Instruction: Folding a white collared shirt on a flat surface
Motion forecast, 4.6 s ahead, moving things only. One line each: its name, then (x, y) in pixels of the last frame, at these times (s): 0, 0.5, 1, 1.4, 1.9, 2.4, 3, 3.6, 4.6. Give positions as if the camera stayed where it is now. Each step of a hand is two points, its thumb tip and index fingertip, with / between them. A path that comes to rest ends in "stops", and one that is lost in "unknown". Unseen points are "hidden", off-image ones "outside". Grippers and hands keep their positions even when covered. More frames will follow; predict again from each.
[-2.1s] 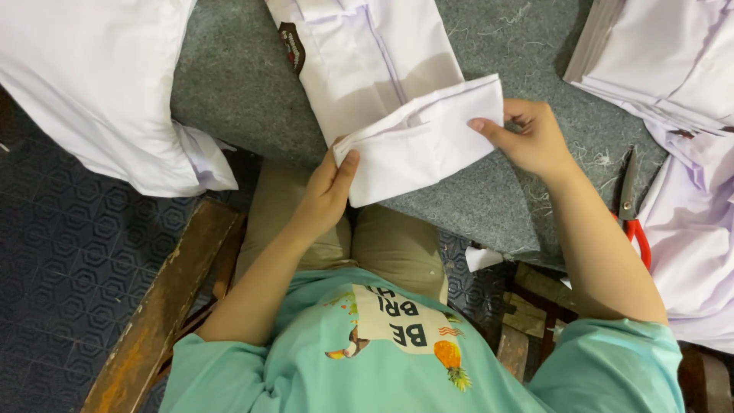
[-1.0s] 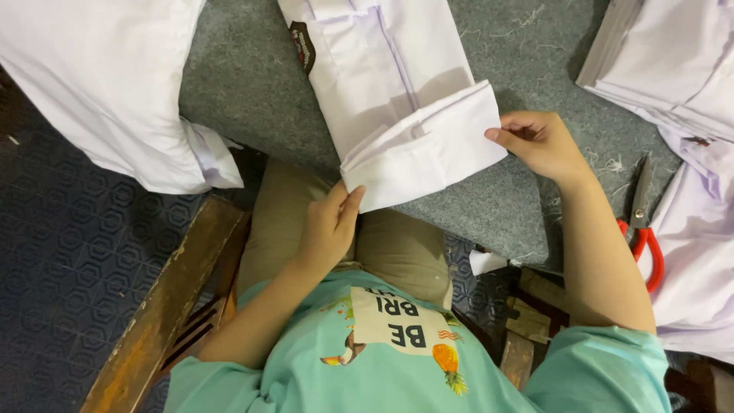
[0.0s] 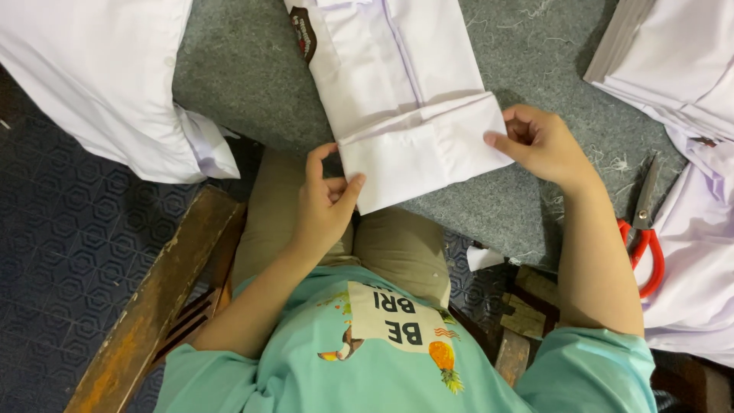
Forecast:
white collared shirt with badge: (396, 86) (396, 83) (393, 83) (366, 85) (352, 91) (354, 101) (350, 55) (363, 2) (360, 5)
left hand: (360, 180)/(337, 150) (365, 177)/(339, 143) (371, 190)/(399, 171) (331, 212)/(356, 192) (289, 180)/(306, 158) (271, 190)/(289, 166) (247, 117)/(256, 112) outside outside
right hand: (492, 139)/(494, 133) (497, 131)/(496, 106) (410, 213)/(422, 138) (442, 190)/(430, 157) (433, 190)/(416, 155) (455, 196)/(438, 179) (463, 131)/(458, 136) outside outside

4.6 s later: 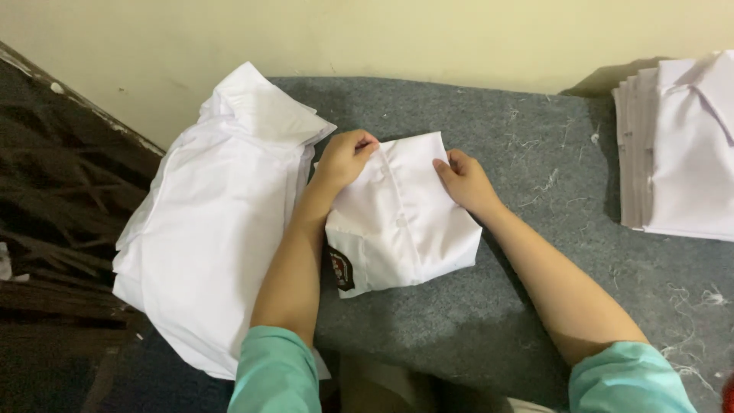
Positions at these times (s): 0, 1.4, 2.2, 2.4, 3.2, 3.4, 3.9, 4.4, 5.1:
white collared shirt with badge: (399, 216) (427, 211) (428, 172) (427, 175) (466, 257) (466, 256) (461, 258) stops
left hand: (375, 149)/(377, 145) (378, 150)/(370, 161) (359, 137)/(347, 130) (354, 142)/(345, 131) (373, 238)/(374, 232) (382, 222)/(381, 211) (383, 219)/(382, 217) (483, 311)/(480, 227) (495, 322)/(486, 234)
right hand: (435, 164)/(435, 169) (534, 190)/(543, 185) (482, 233)/(489, 200) (499, 237)/(489, 200) (560, 282)/(555, 264) (551, 236)/(561, 240) (457, 274)/(475, 227) (488, 239)/(500, 207) (491, 232)/(515, 198)

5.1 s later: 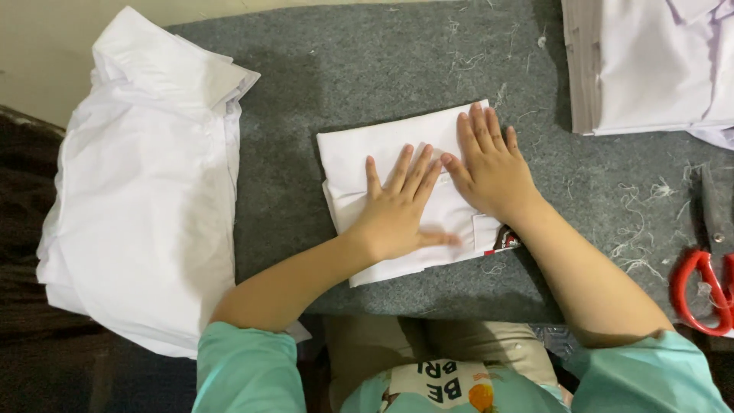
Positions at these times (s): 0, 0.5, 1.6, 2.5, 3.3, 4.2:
white collared shirt with badge: (415, 193) (426, 194) (428, 146) stops
left hand: (456, 247)/(437, 159) (396, 152)/(371, 120) (343, 141)/(333, 136) (354, 155)/(349, 161) (349, 129)/(343, 141) (364, 139)/(327, 160)
right hand: (442, 157)/(464, 116) (449, 149)/(470, 114) (490, 127)/(507, 134) (516, 201)/(509, 192) (475, 197)/(504, 205) (430, 165)/(438, 105)

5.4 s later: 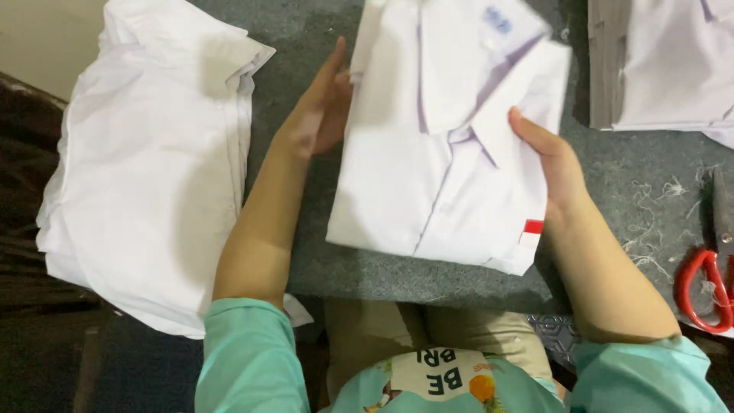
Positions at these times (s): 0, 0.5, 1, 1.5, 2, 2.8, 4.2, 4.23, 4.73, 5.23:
white collared shirt with badge: (447, 138) (430, 152) (436, 153) (435, 153) (436, 152) stops
left hand: (343, 46)/(385, 59) (384, 77)/(383, 84) (364, 98)/(369, 87) (342, 77)/(343, 86) (356, 114)/(352, 114) (355, 128)/(356, 136) (375, 97)/(377, 89) (376, 100)/(377, 91) (369, 96)/(370, 94) (367, 87)/(368, 80)
right hand: (509, 116)/(486, 111) (482, 113)/(494, 87) (485, 112)/(494, 82) (498, 108)/(504, 110) (515, 105)/(507, 110) (513, 123)/(508, 131) (491, 88)/(490, 87) (491, 89)/(490, 87) (495, 87)/(493, 85) (493, 81)/(502, 83)

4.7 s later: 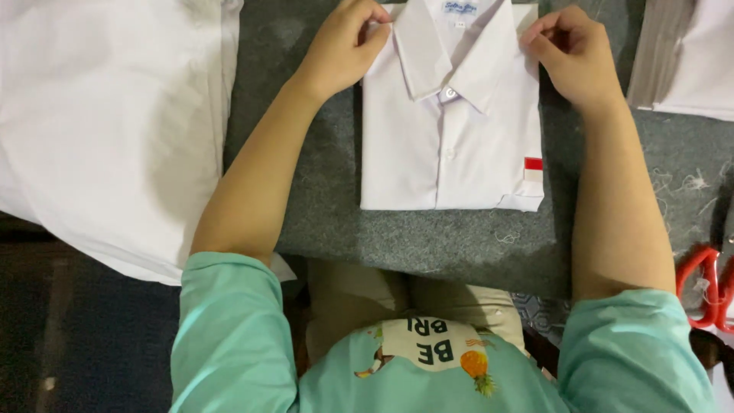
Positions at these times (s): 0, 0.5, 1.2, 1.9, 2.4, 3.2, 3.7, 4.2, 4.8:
left hand: (386, 30)/(387, 28) (384, 18)/(385, 10) (382, 35)/(380, 36) (367, 27)/(363, 39) (372, 36)/(372, 40) (371, 60)/(370, 54) (373, 45)/(366, 53) (371, 39)/(365, 40) (473, 135)/(466, 66)
right hand: (532, 38)/(531, 35) (532, 31)/(543, 34) (520, 37)/(520, 33) (542, 19)/(551, 58) (538, 47)/(546, 49) (540, 60)/(543, 68) (541, 45)/(547, 64) (534, 33)/(539, 53) (474, 64)/(475, 17)

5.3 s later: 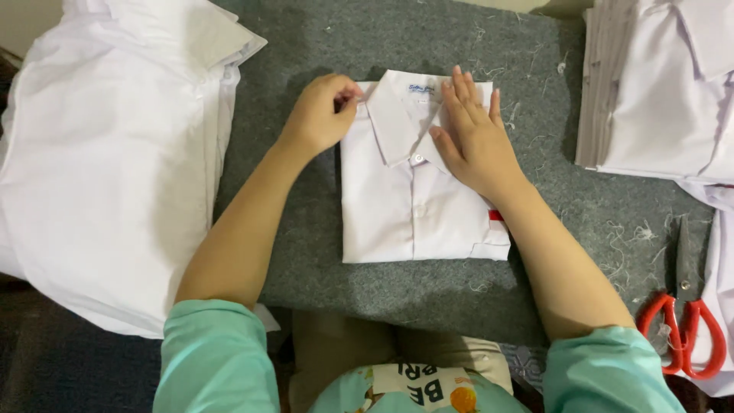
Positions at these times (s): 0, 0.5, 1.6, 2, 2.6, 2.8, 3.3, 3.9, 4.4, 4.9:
left hand: (356, 101)/(360, 98) (350, 109)/(351, 100) (406, 155)/(421, 121) (407, 154)/(422, 122) (421, 185)/(422, 119) (421, 177)/(422, 118) (420, 144)/(407, 90) (390, 110)/(378, 78) (416, 144)/(400, 101) (383, 168)/(356, 129)
right hand: (435, 130)/(440, 82) (397, 171)/(394, 119) (428, 219)/(415, 213) (432, 212)/(425, 214) (410, 261)/(402, 255) (416, 273)/(419, 281) (524, 128)/(520, 83) (471, 105)/(466, 91) (442, 118)/(443, 91) (462, 137)/(475, 100)

